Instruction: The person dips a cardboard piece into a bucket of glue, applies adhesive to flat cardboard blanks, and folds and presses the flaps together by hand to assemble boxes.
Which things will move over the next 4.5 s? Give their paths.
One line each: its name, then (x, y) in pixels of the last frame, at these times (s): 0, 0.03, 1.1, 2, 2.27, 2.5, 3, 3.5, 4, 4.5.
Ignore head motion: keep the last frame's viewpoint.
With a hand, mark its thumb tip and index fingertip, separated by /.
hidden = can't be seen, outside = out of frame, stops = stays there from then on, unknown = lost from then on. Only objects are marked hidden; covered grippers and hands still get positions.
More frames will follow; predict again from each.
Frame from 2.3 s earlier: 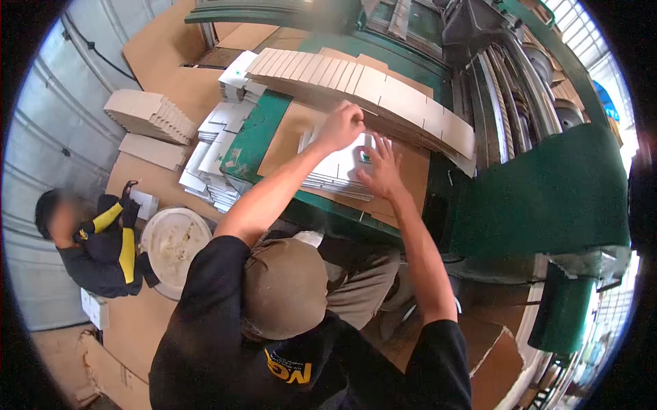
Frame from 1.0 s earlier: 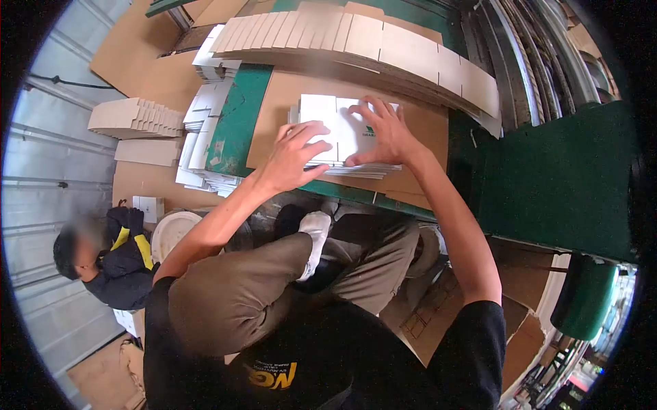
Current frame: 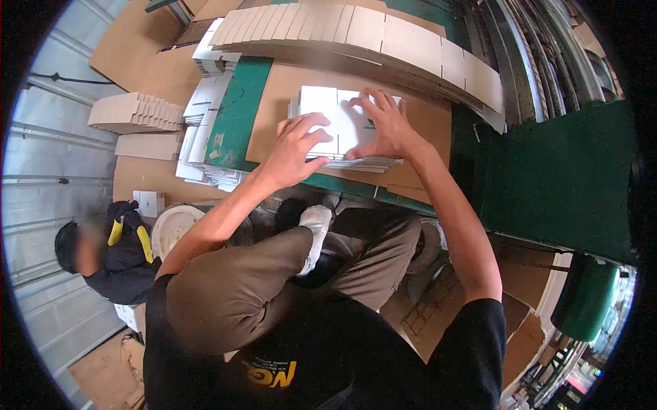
stack of folded white boxes with green logo: (344, 125) (344, 125) (343, 128) (352, 129) (349, 126) (350, 127) (344, 110) (342, 113) (354, 129) (350, 130)
left hand: (324, 161)/(327, 141) (324, 161)/(327, 141) (328, 140)/(329, 99) (330, 130)/(326, 101) (320, 121)/(292, 86) (319, 120)/(282, 97) (308, 135)/(292, 85) (309, 127)/(309, 116) (334, 111)/(314, 68) (336, 116)/(336, 92)
right hand: (352, 160)/(352, 103) (352, 160)/(352, 103) (351, 161)/(341, 100) (383, 129)/(404, 106) (376, 130)/(392, 121) (374, 141)/(380, 137) (367, 142)/(399, 99) (363, 132)/(390, 107) (377, 117)/(392, 119) (346, 159)/(357, 105)

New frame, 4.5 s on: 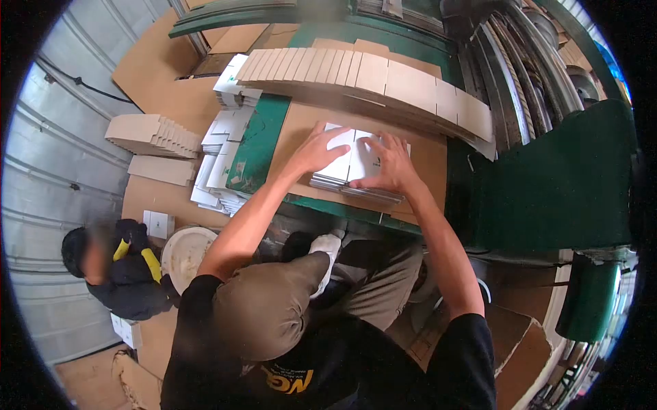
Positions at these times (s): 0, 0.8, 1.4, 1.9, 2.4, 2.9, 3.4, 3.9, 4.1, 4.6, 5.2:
stack of folded white boxes with green logo: (359, 162) (361, 162) (366, 165) (369, 158) (371, 152) (409, 135) (418, 153) (445, 182) (447, 192) (425, 211) (408, 225)
left hand: (347, 150)/(347, 129) (343, 148)/(348, 130) (342, 151)/(336, 118) (348, 147)/(340, 144) (339, 173)/(326, 125) (372, 174)/(377, 91) (376, 187)/(408, 188) outside outside (380, 231)/(388, 191) (360, 257)/(366, 207)
right hand: (356, 187)/(365, 141) (349, 196)/(349, 150) (351, 185)/(358, 157) (394, 175)/(397, 170) (390, 181)/(418, 149) (419, 168)/(434, 144) (480, 195)/(424, 159) (461, 216)/(436, 189) (460, 235)/(440, 212) (431, 262)/(462, 207) (423, 285)/(459, 214)

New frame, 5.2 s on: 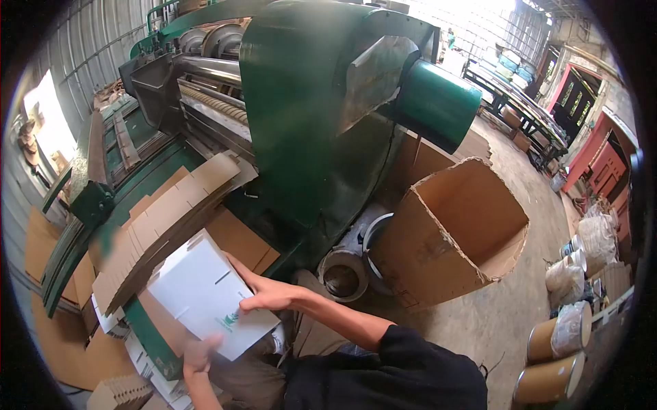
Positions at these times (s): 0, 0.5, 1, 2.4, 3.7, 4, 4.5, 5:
stack of folded white boxes with green logo: (211, 294) (174, 262) (187, 276) (108, 352) (134, 339) (133, 336) (135, 335) (132, 341)
left hand: (217, 337)/(201, 309) (192, 300)/(187, 284) (196, 304)/(196, 301) (105, 359)/(113, 356) (127, 339)/(135, 343) (126, 336)/(136, 340) (123, 339)/(128, 347) (151, 396)/(145, 394)
right hand: (242, 312)/(225, 253) (208, 290)/(196, 227) (209, 295)/(199, 253) (191, 372)/(183, 361) (190, 367)/(195, 366) (212, 360)/(214, 349) (183, 367)/(181, 362) outside

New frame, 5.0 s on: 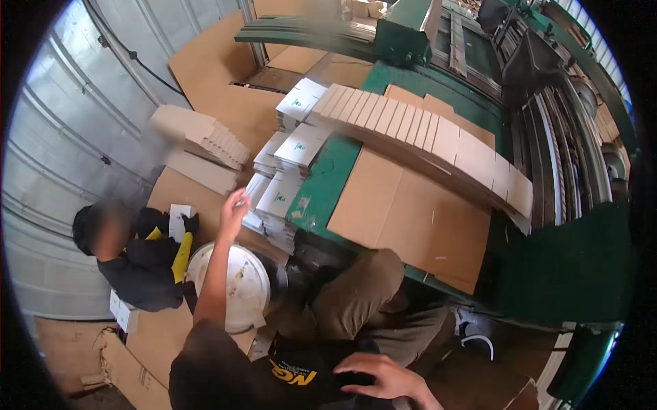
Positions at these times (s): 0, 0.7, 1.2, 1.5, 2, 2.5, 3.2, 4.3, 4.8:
small white cardboard glue spreader: hidden hidden hidden (254, 312) (230, 293) (230, 302) (246, 294) (233, 286) (293, 199)
left hand: (249, 201)/(246, 190) (258, 293)/(257, 286) (264, 336)/(255, 311) (265, 329)/(258, 314) (238, 305)/(237, 303) (232, 312)/(230, 314) (250, 299)/(247, 302) (231, 292)/(227, 287) (279, 219)/(274, 205)
right hand: (345, 385)/(340, 374) (481, 271)/(504, 264) (483, 272)/(506, 268) (483, 280)/(510, 279) (483, 279)/(508, 272) (432, 314)/(447, 309) (429, 310)/(438, 304) (430, 311)/(436, 305) (450, 237)/(466, 225)

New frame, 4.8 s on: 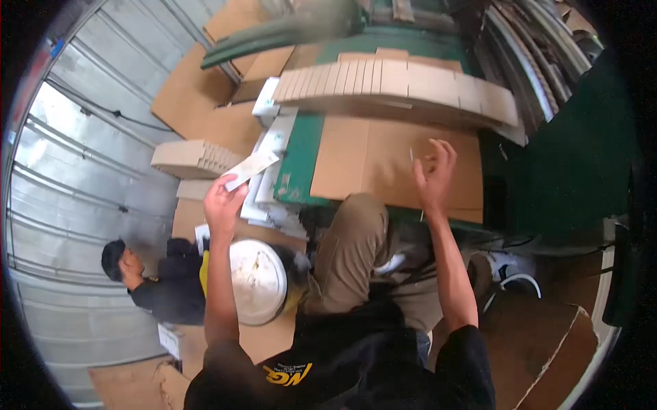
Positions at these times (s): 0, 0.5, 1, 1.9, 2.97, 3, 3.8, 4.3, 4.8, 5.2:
small white cardboard glue spreader: (250, 168) (351, 44) (369, 63) (375, 64) (311, 76) (307, 77) (292, 83) (370, 62) (309, 70) (287, 65)
left hand: (243, 187)/(237, 178) (338, 46)/(336, 39) (361, 54)/(360, 58) (367, 53)/(363, 56) (303, 70)/(296, 72) (299, 71)/(291, 74) (282, 82)/(276, 86) (364, 53)/(361, 55) (301, 63)/(296, 62) (283, 60)/(281, 62)
right hand: (420, 161)/(431, 143) (410, 107)/(418, 93) (412, 112)/(419, 94) (413, 111)/(417, 90) (414, 108)/(416, 90) (414, 108)/(416, 90) (411, 111)/(410, 88) (414, 105)/(410, 85) stops

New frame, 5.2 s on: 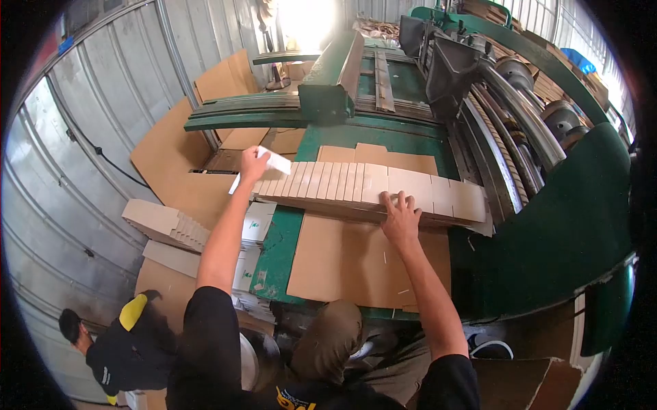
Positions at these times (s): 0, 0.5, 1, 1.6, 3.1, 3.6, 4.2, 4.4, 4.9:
small white cardboard glue spreader: (274, 160) (266, 173) (209, 301) (243, 376) hidden hidden hidden hidden hidden
flat brown slotted cardboard blank: (427, 193) (427, 193) (427, 193) (427, 193) (442, 210) (428, 230) (417, 271) (390, 275) (361, 276)
left hand: (271, 155)/(268, 156) (259, 167)/(253, 169) (201, 303)/(202, 303) (254, 388)/(247, 381) (309, 316)/(305, 299) (379, 346)/(376, 331) (363, 371)/(344, 353) (357, 368)/(343, 353) (297, 290)/(304, 280)
right hand: (390, 217)/(387, 194) (390, 217)/(387, 194) (346, 248)/(350, 229) (321, 318)/(325, 313) (500, 246)/(509, 239) (500, 283)/(506, 266) (498, 312)/(500, 306) (482, 307)/(481, 303) (429, 299)/(427, 292)

